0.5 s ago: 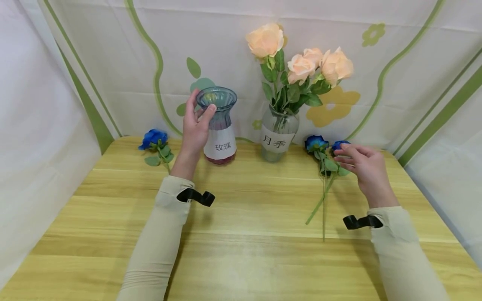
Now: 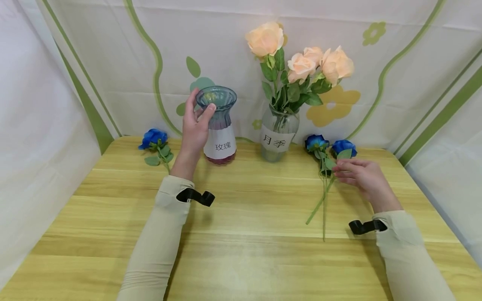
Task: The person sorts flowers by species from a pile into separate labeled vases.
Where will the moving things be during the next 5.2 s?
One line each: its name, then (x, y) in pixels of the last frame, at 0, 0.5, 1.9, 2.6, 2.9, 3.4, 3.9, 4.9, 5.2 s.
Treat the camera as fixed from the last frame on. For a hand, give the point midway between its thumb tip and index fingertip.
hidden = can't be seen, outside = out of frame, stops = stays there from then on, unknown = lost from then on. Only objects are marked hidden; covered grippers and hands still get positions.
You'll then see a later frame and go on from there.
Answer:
blue rose with dark leaves: (322, 161) (322, 161) (321, 161) (321, 154) (324, 146) (338, 131) (360, 116) (370, 81) (367, 76)
right hand: (340, 163) (333, 173) (326, 176) (330, 166) (332, 159) (341, 147) (354, 134) (349, 102) (342, 97)

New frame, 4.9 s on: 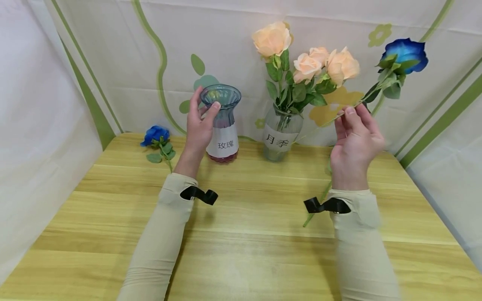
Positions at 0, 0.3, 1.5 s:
blue rose with dark leaves: (380, 85) (380, 81) (362, 74)
right hand: (355, 104) (348, 99) (319, 82)

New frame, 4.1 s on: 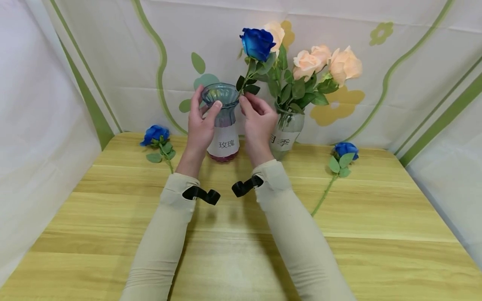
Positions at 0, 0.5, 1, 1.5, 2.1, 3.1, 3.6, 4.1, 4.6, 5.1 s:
right hand: (243, 92) (249, 108) (256, 114) (263, 120) (281, 127) (326, 151) (348, 157) unknown

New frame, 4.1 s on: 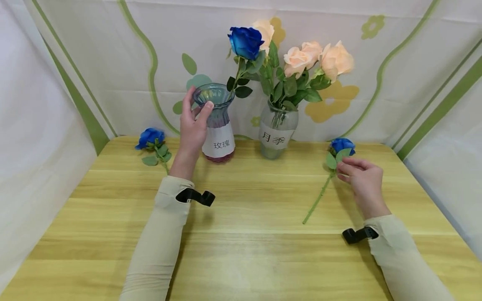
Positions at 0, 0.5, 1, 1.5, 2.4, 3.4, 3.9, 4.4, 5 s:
blue rose with light green leaves: (334, 169) (333, 169) (330, 169) (328, 165) (328, 162) (326, 161) (327, 154) (330, 143) (352, 119)

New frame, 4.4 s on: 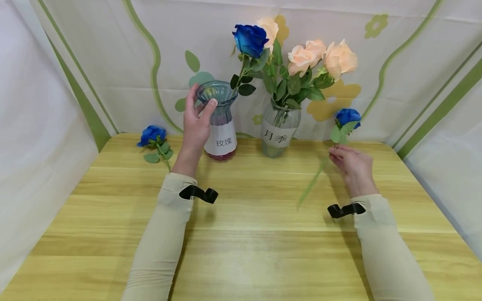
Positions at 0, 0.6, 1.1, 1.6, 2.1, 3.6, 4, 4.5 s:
blue rose with light green leaves: (337, 141) (363, 117) (359, 104) (352, 96) (353, 94) (333, 86) (308, 85) (289, 85)
right hand: (334, 146) (351, 122) (346, 108) (336, 101) (339, 95) (321, 83) (293, 83) (274, 83)

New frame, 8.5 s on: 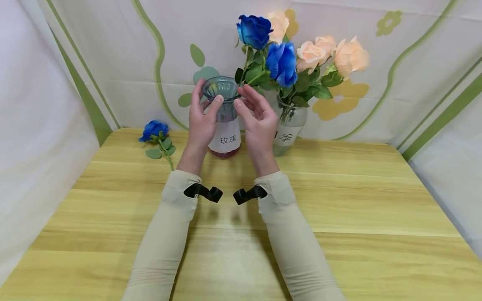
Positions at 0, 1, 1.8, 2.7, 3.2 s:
left hand: (211, 85) (210, 85) (210, 85) (194, 83) (172, 99)

